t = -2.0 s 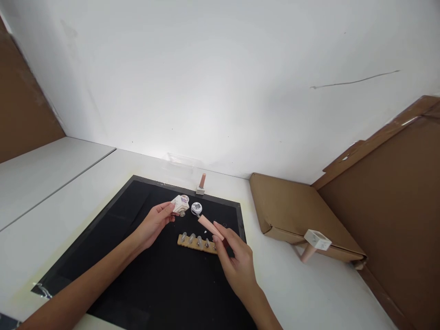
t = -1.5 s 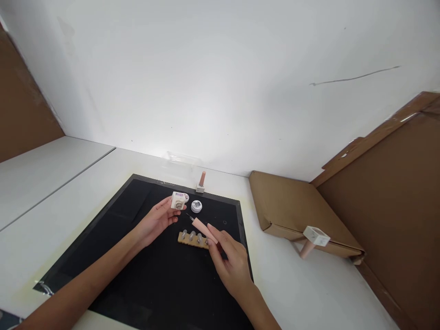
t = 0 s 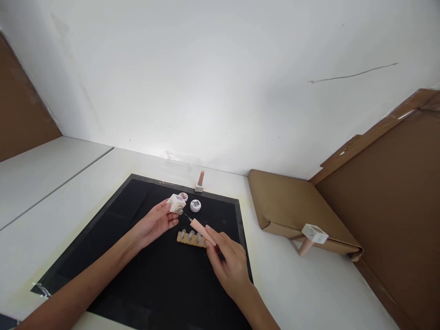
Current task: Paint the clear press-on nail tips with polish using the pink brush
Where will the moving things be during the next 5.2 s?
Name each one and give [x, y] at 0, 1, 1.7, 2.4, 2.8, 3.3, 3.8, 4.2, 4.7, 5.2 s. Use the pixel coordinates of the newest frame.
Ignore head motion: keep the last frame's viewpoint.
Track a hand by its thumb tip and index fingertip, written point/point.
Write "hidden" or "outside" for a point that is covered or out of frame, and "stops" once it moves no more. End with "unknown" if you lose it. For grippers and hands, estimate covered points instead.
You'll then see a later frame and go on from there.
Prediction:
square white polish bottle with purple label: [176, 204] [183, 214] [187, 222] [224, 244] [299, 244] [299, 237] [299, 236] [298, 236] [300, 231] [300, 231]
pink brush cap: [203, 232] [202, 231] [206, 237] [236, 262] [306, 269] [295, 252] [295, 255] [294, 255] [294, 245] [294, 245]
square white bottle of mauve polish: [315, 234] [315, 234] [315, 234] [315, 234] [315, 234] [315, 234] [315, 234] [315, 234] [318, 238] [258, 199]
pink brush cap: [305, 247] [305, 247] [305, 247] [305, 247] [305, 247] [305, 247] [305, 247] [305, 247] [312, 251] [262, 222]
left hand: [172, 202]/[177, 202] [182, 221]/[186, 206] [187, 232]/[188, 213] [226, 258]/[226, 236] [304, 257]/[306, 235] [307, 240]/[304, 231] [304, 240]/[302, 230] [303, 240]/[301, 230] [297, 230]/[298, 215] [277, 212]/[269, 179]
right hand: [211, 240]/[202, 225] [210, 238]/[203, 230] [212, 234]/[206, 236] [246, 267]/[226, 265] [323, 274]/[287, 262] [371, 309]/[337, 290] [362, 306]/[334, 293] [351, 300]/[329, 289] [312, 251]/[310, 248] [282, 229]/[258, 236]

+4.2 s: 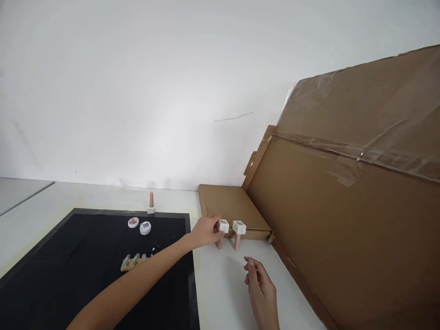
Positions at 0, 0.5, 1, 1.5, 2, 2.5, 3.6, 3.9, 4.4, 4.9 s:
square white bottle of mauve polish: [239, 227] [239, 224] [169, 197] [138, 183] [137, 179] [134, 182] [127, 178] stops
pink brush cap: [237, 242] [239, 237] [179, 215] [155, 195] [155, 195] [154, 199] [162, 201] [163, 202] [164, 205] [162, 207]
left hand: [224, 227]/[224, 220] [212, 218]/[214, 207] [165, 198]/[174, 181] [140, 176]/[149, 183] [140, 174]/[148, 174] [136, 173]/[145, 181] [126, 167]/[138, 179] [122, 166]/[138, 177] [121, 167]/[142, 175] [121, 167]/[145, 176]
right hand: [248, 260]/[243, 260] [234, 235]/[235, 234] [174, 211]/[170, 224] [151, 195]/[149, 200] [155, 187]/[148, 192] [159, 201]/[143, 199] [159, 200]/[149, 189] [160, 200]/[150, 189] [160, 202]/[152, 192] [158, 204]/[149, 194]

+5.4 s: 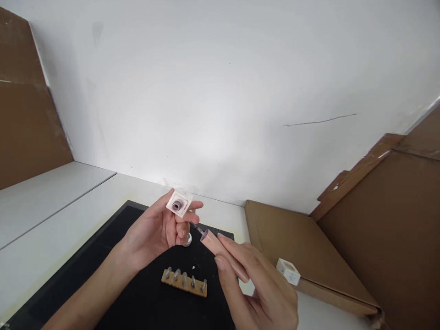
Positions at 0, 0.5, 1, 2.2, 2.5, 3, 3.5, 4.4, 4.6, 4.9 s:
square white bottle of mauve polish: [179, 203] [184, 203] [191, 210] [196, 213] [197, 214] [190, 208] [188, 205] [196, 213] stops
pink brush cap: [223, 254] [226, 253] [220, 253] [228, 242] [228, 241] [231, 236] [234, 238] [228, 239] [224, 236] [226, 235]
left hand: [177, 189]/[202, 202] [178, 188]/[198, 198] [190, 201]/[205, 201] [202, 215]/[209, 205] [205, 217]/[209, 200] [190, 199]/[205, 203] [185, 196]/[202, 197] [198, 212]/[207, 199] [202, 216]/[211, 202] [202, 214]/[209, 199]
right hand: [224, 256]/[216, 239] [224, 252]/[217, 237] [219, 248]/[210, 234] [222, 242]/[220, 235] [222, 239]/[217, 244] [230, 227]/[217, 233] [237, 229]/[221, 238] [220, 238]/[218, 235] [226, 228]/[214, 237] [220, 234]/[214, 221]

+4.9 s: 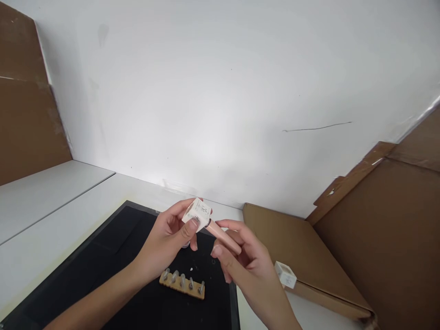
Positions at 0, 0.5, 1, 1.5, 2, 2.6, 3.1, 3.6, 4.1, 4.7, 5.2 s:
square white bottle of mauve polish: hidden [196, 212] [194, 225] [223, 243] [229, 250] [221, 250] stops
pink brush cap: [224, 237] [219, 226] [229, 228] [275, 218] [242, 229] [206, 205] [197, 196] [243, 196] [229, 206] [227, 211] [227, 214]
square white bottle of dark polish: hidden hidden hidden [191, 222] [191, 222] [191, 222] [192, 220] [192, 217] [209, 222] [193, 207] [193, 206]
pink brush cap with dark bristles: hidden hidden [193, 211] [193, 211] [193, 211] [193, 211] [192, 210] [224, 202] [211, 207] [190, 190] [191, 190]
left hand: [202, 217]/[208, 202] [204, 207]/[207, 206] [201, 209]/[200, 226] [221, 235]/[221, 233] [229, 247]/[227, 240] [189, 215]/[189, 210] unknown
right hand: [218, 236]/[212, 224] [214, 222]/[208, 223] [227, 228]/[222, 226] [268, 213]/[266, 215] [234, 224]/[237, 228] [200, 207]/[202, 202] [188, 201]/[191, 195] [228, 194]/[229, 188] [221, 203]/[219, 197] [226, 201]/[215, 206] [222, 204]/[214, 209]

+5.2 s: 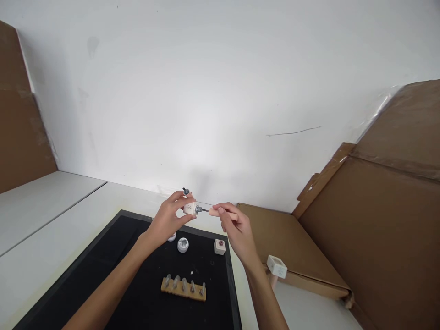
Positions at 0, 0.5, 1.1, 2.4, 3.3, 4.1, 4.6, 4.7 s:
pink brush cap: [223, 214] [213, 214] [213, 216] [203, 221] [290, 263] [298, 294] stops
square white bottle of dark polish: [191, 209] [193, 212] [193, 213] [192, 218] [299, 243] [299, 275] stops
pink brush cap with dark bristles: [188, 194] [191, 198] [191, 198] [195, 202] [170, 180] [176, 185] [179, 187] [179, 187]
left hand: [194, 212]/[198, 203] [195, 215]/[201, 206] [194, 216]/[200, 207] [189, 219]/[199, 213] [179, 203]/[182, 185] [183, 207]/[188, 193] [184, 209]/[191, 196] [184, 209]/[191, 196]
right hand: [218, 205]/[211, 210] [207, 213]/[209, 213] [208, 213]/[210, 218] [199, 219]/[199, 227] [291, 250]/[275, 251] [300, 286]/[298, 283] [296, 285]/[295, 283] [295, 285]/[294, 282]

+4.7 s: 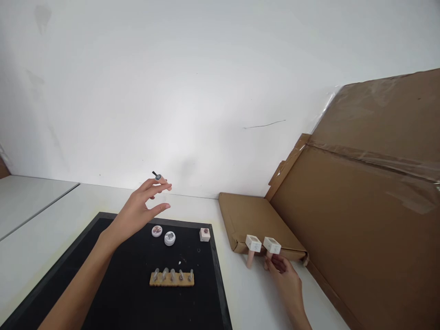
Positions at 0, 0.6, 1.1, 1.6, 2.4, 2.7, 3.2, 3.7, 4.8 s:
pink brush cap with dark bristles: [162, 181] [182, 200] [180, 201] [216, 191] [223, 201] [218, 223] [217, 245] [218, 242] [200, 232]
small round white jar of dark gel: [170, 238] [170, 238] [170, 238] [170, 236] [173, 220] [169, 225] [164, 225] [169, 221] [171, 222]
left hand: [169, 201]/[175, 188] [182, 225]/[192, 208] [177, 223]/[188, 210] [175, 236]/[176, 228] [175, 233]/[178, 212] [162, 236]/[170, 213] [156, 214]/[180, 215] [161, 210]/[178, 210] [163, 214]/[179, 207]
right hand: [268, 253]/[267, 252] [242, 247]/[244, 239] [184, 203]/[181, 199] [219, 189]/[218, 189] [229, 196]/[225, 195] [224, 228]/[220, 221] [218, 246]/[213, 237] [218, 241]/[213, 234] [207, 238]/[191, 225]

